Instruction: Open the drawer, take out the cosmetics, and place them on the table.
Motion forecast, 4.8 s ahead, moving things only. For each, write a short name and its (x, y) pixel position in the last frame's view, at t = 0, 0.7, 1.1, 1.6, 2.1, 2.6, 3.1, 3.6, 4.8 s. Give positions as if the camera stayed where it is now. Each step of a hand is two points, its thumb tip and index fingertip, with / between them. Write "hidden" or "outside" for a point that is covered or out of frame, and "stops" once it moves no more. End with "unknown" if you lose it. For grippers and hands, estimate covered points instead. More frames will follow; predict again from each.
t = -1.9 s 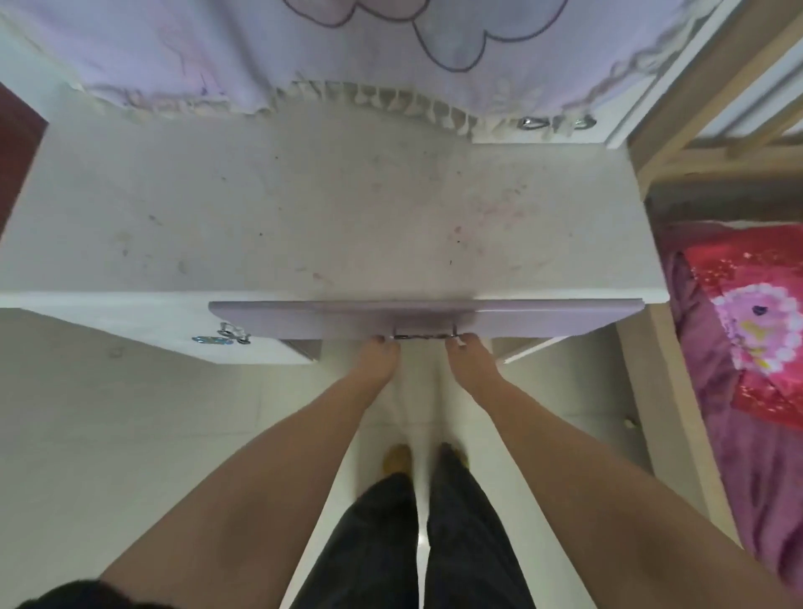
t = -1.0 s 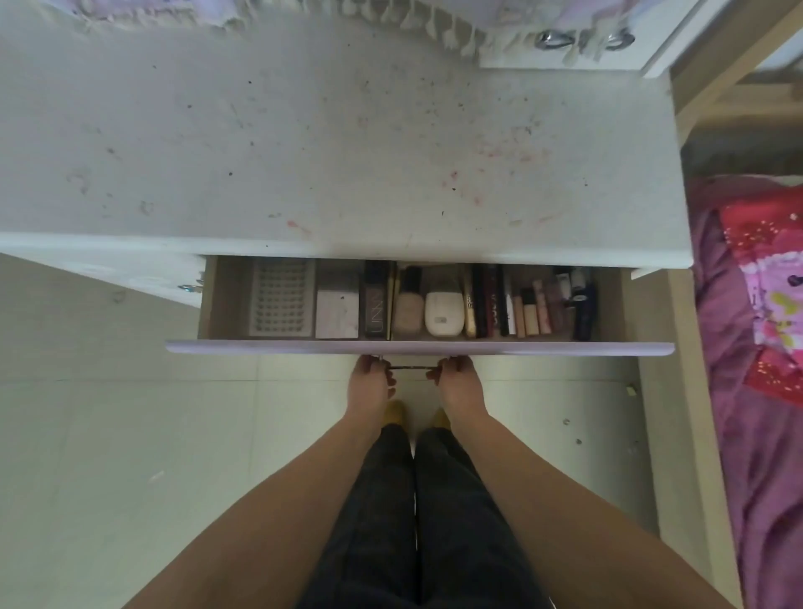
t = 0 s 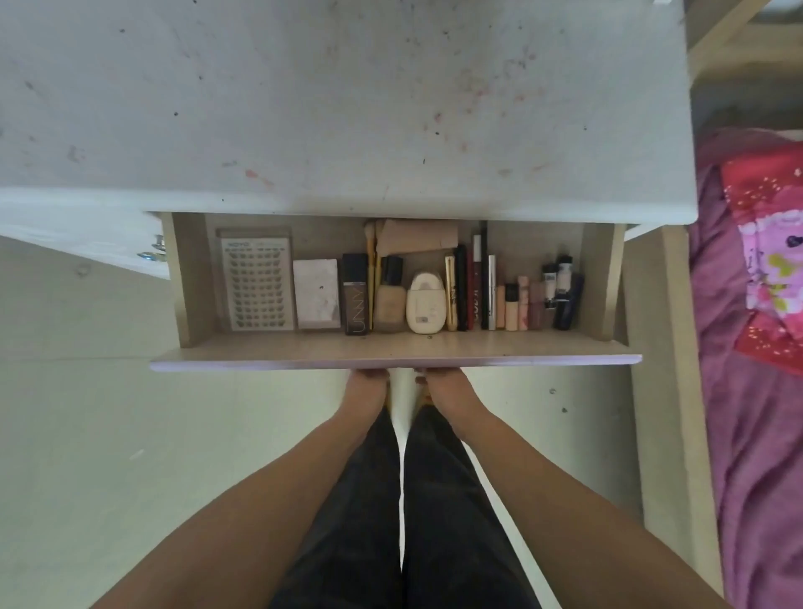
wooden drawer with lilac front: (397, 295) (419, 291) stops
slim pink lipstick tube: (523, 303) hidden hidden (654, 180) (593, 70) (639, 48) stops
mauve lip gloss: (537, 305) (537, 305) (569, 278) (628, 229) (601, 66) (665, 37) stops
pale pink stick with black ends: (550, 285) (550, 285) (550, 285) (550, 285) (550, 285) (550, 285) (554, 295) (558, 304) (672, 49)
pale pink stick with black ends: (565, 276) (565, 276) (565, 276) (565, 276) (565, 276) (565, 276) (589, 272) (614, 267) (690, 45)
left hand: (382, 366)/(391, 367) (534, 288)/(525, 277) (530, 299)/(523, 282) (575, 195)/(576, 178) (562, 57)/(551, 60) (545, 281)/(550, 274) (522, 303)/(527, 278) (540, 303)/(535, 297) (629, 131)/(616, 147)
right hand: (421, 367)/(415, 371) (567, 279)/(551, 266) (549, 292)/(543, 279) (610, 208)/(597, 203) (586, 44)/(568, 53) (575, 270)/(557, 270) (541, 300)/(533, 287) (587, 258)/(584, 251) (674, 102)/(665, 114)

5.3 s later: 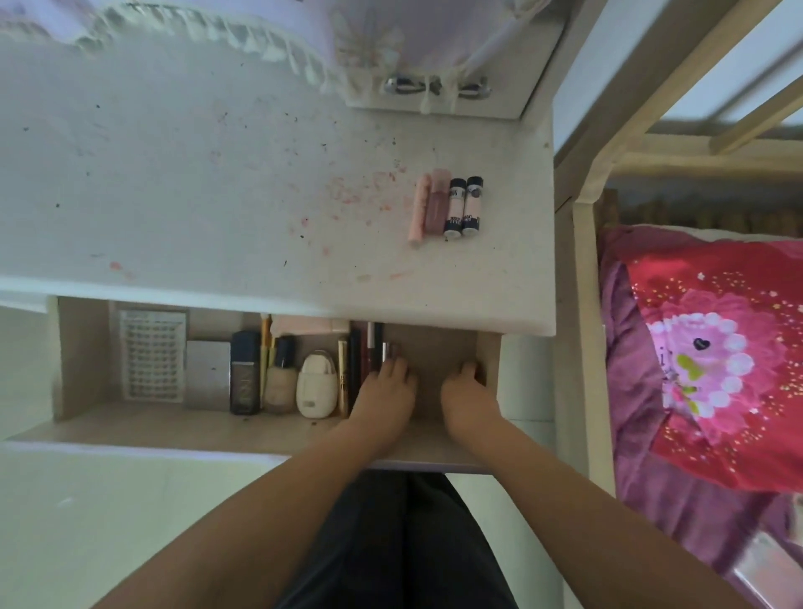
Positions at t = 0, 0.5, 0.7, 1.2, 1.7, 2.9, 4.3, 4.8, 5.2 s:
small beige concealer with black cap: (414, 392) (428, 386) (391, 236) (432, 216) (429, 207) stops
dark navy lipstick case: (459, 395) (455, 400) (518, 256) (517, 215) (518, 207) stops
silver cosmetic pen: (385, 353) (385, 353) (385, 353) (385, 353) (385, 353) (370, 191) (401, 189) stops
slim peach concealer tube: (395, 387) (395, 387) (395, 387) (395, 387) (395, 387) (402, 198) (431, 190) stops
maroon lip pen with silver cap: (371, 347) (371, 347) (371, 347) (371, 347) (371, 347) (371, 347) hidden (233, 318) (330, 196)
long black eyebrow pencil: (379, 345) (379, 345) (379, 345) (379, 345) (379, 345) (379, 345) (375, 347) (365, 334) (372, 202)
left hand: (404, 390)/(407, 363) (433, 372)/(438, 351) (388, 211)/(392, 195) (438, 184)/(436, 184) (384, 366)/(392, 358) (374, 137)/(372, 134) (356, 346)/(351, 331) (256, 267)/(263, 240) (349, 147)/(350, 137)
right hand: (453, 407)/(455, 377) (450, 364)/(453, 357) (525, 211)/(519, 211) (519, 167)/(509, 173) (426, 357)/(414, 349) (398, 127)/(403, 132) (385, 356)/(391, 354) (363, 348)/(367, 347) (372, 192)/(383, 172)

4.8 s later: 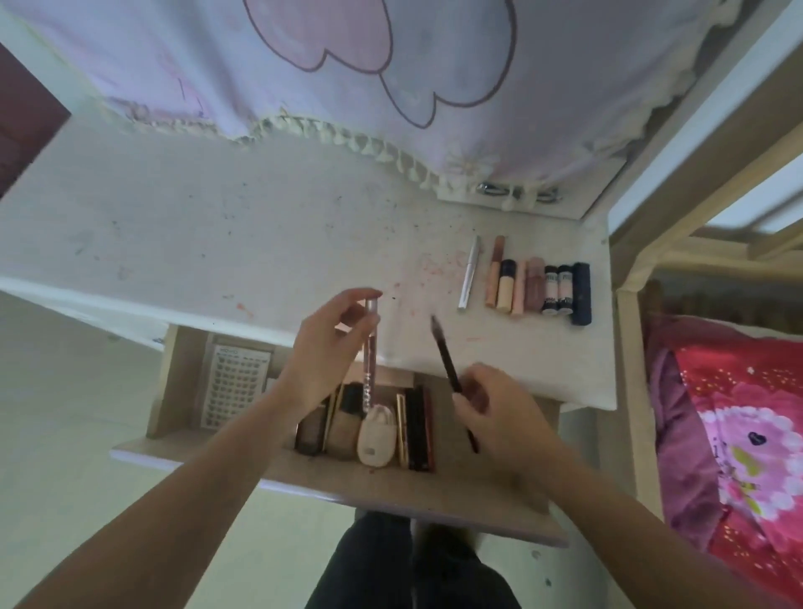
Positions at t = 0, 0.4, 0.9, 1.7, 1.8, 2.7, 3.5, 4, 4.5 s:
maroon lip pen with silver cap: (370, 355) (427, 266) (417, 263) stops
long black eyebrow pencil: (454, 383) (455, 274) (466, 274) stops
black eyeliner pen: hidden hidden hidden hidden hidden (403, 424) (412, 260) (429, 255) (429, 255)
red lip pencil: (429, 429) (429, 429) (429, 429) hidden hidden (442, 411) (449, 290) (457, 265) (457, 265)
thin black makeup pencil: hidden hidden hidden hidden hidden (417, 437) (417, 437) (417, 437) (417, 454)
left hand: (372, 317)/(381, 297) (441, 229)/(439, 221) (417, 354)/(421, 357) (409, 405)/(414, 393) (407, 411)/(412, 397) (400, 405)/(402, 394) (426, 242)/(412, 239) (400, 431)/(403, 427) (407, 423)/(420, 411)
right hand: (449, 396)/(453, 395) (456, 265)/(466, 250) (427, 370)/(425, 375) (426, 417)/(436, 420) (431, 424)/(439, 427) (436, 411)/(437, 406) (447, 249)/(453, 234) (448, 440)/(451, 440) (463, 446)/(460, 438)

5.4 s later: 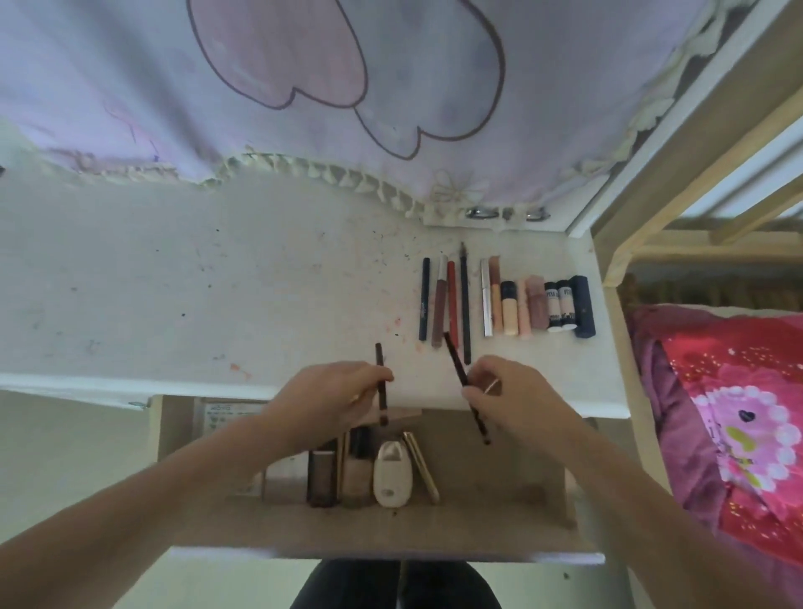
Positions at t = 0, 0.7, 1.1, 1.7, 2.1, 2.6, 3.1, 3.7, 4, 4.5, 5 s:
thin black makeup pencil: (381, 384) (418, 299) (434, 301) stops
thin black makeup pencil: (467, 388) (430, 295) (441, 298) stops
white oval bottle: (393, 472) (393, 472) (396, 471) (394, 471) (367, 290) (398, 289) stops
gold mascara tube: (422, 467) (422, 467) (420, 461) (439, 444) (407, 281) (423, 289) stops
dark square foundation bottle: (322, 475) (322, 475) (322, 475) (322, 475) (322, 475) (322, 475) (329, 438) (296, 409) (337, 200) (358, 185) (358, 185)
beige foundation bottle with black cap: (358, 468) (358, 468) (358, 468) (358, 468) (358, 468) (358, 468) (361, 457) (372, 391) (397, 199) (393, 198) (399, 193)
peach squeeze tube: (399, 416) (399, 416) (399, 416) (399, 416) (399, 416) (399, 416) (399, 416) (399, 416) (399, 416) (399, 416) (382, 461)
left hand: (382, 382)/(401, 362) (418, 303)/(418, 302) (385, 464)/(394, 434) (397, 467)/(402, 444) (372, 272)/(367, 260) (368, 306)/(373, 302) (336, 436)/(314, 423) (306, 423)/(298, 389) (342, 206)/(327, 184) (355, 210)/(333, 178) (346, 436)/(344, 416)
right hand: (458, 388)/(460, 381) (432, 292)/(430, 281) (426, 469)/(433, 462) (433, 461)/(439, 458) (399, 282)/(405, 246) (379, 336)/(379, 334) (354, 433)/(358, 451) (361, 393)/(368, 379) (385, 193)/(397, 191) (390, 203)/(404, 181) (401, 433)/(396, 401)

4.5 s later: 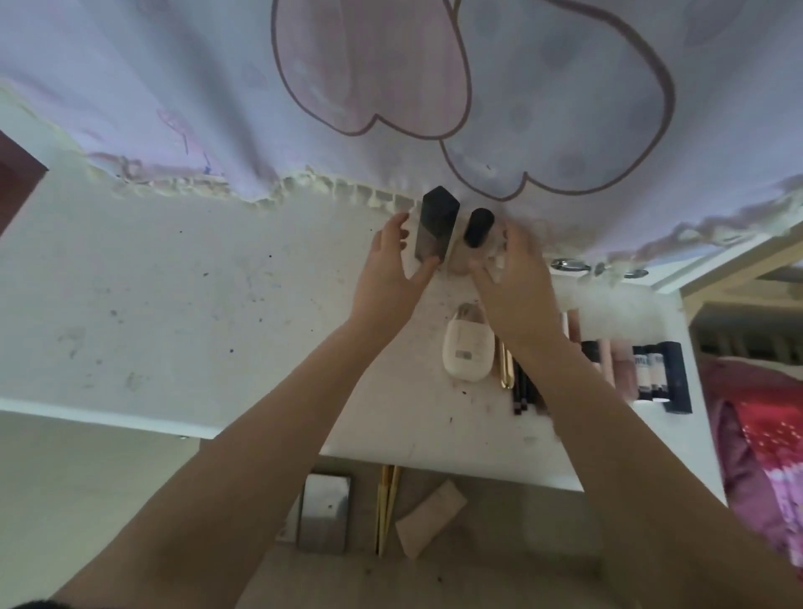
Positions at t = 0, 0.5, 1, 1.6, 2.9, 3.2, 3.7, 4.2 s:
peach squeeze tube: (430, 519) (430, 523) (438, 549) (455, 248) (443, 261) stops
long yellow makeup brush: hidden hidden (382, 468) (415, 339) (445, 329) stops
yellow angled makeup brush: hidden hidden hidden (385, 512) (374, 468) (368, 506) (353, 342) (391, 329)
small black-handled makeup brush: hidden hidden hidden hidden (391, 503) (400, 479) (411, 343) (427, 327)
left hand: (433, 257)/(409, 218) (391, 492)/(387, 466) (421, 513)/(417, 507) (422, 337)/(408, 345) (368, 495)/(366, 494) (366, 518)/(360, 492) (357, 353)/(344, 368) (374, 373)/(358, 390)
right hand: (476, 254)/(490, 228) (453, 495)/(446, 456) (466, 540)/(451, 525) (441, 275)/(459, 260) (394, 472)/(400, 476) (400, 490)/(399, 490) (403, 309)/(409, 310) (383, 342)/(385, 326)

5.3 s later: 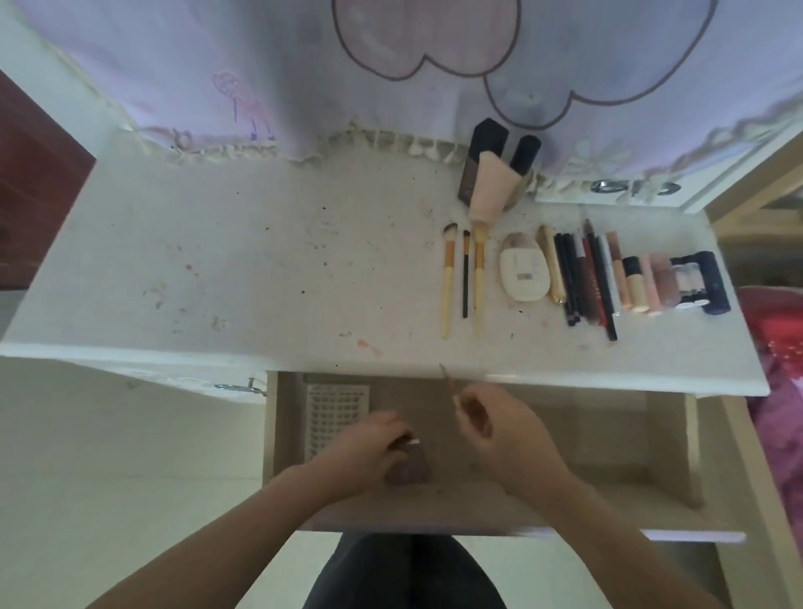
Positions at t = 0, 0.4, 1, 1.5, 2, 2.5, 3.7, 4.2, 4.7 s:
wooden drawer with lilac front: (483, 455) (483, 455) (483, 455) (483, 455) (483, 455) (483, 455) hidden hidden (506, 387)
thin yellow makeup brush: (453, 390) (429, 256) (447, 271) stops
silver rectangular makeup palette: (405, 461) (357, 228) (424, 189) stops
clear box of false eyelashes: (336, 419) (336, 419) (336, 419) (336, 425) (355, 472) (377, 280) (391, 266) stops
left hand: (407, 444)/(413, 429) (329, 212)/(331, 205) (394, 174)/(384, 169) (317, 439)/(308, 420) (328, 445)/(322, 456) (350, 269)/(335, 261) unknown
right hand: (452, 414)/(455, 411) (428, 268)/(429, 241) (436, 281)/(433, 290) (365, 430)/(365, 424) (387, 451)/(390, 469) (412, 281)/(421, 264) unknown

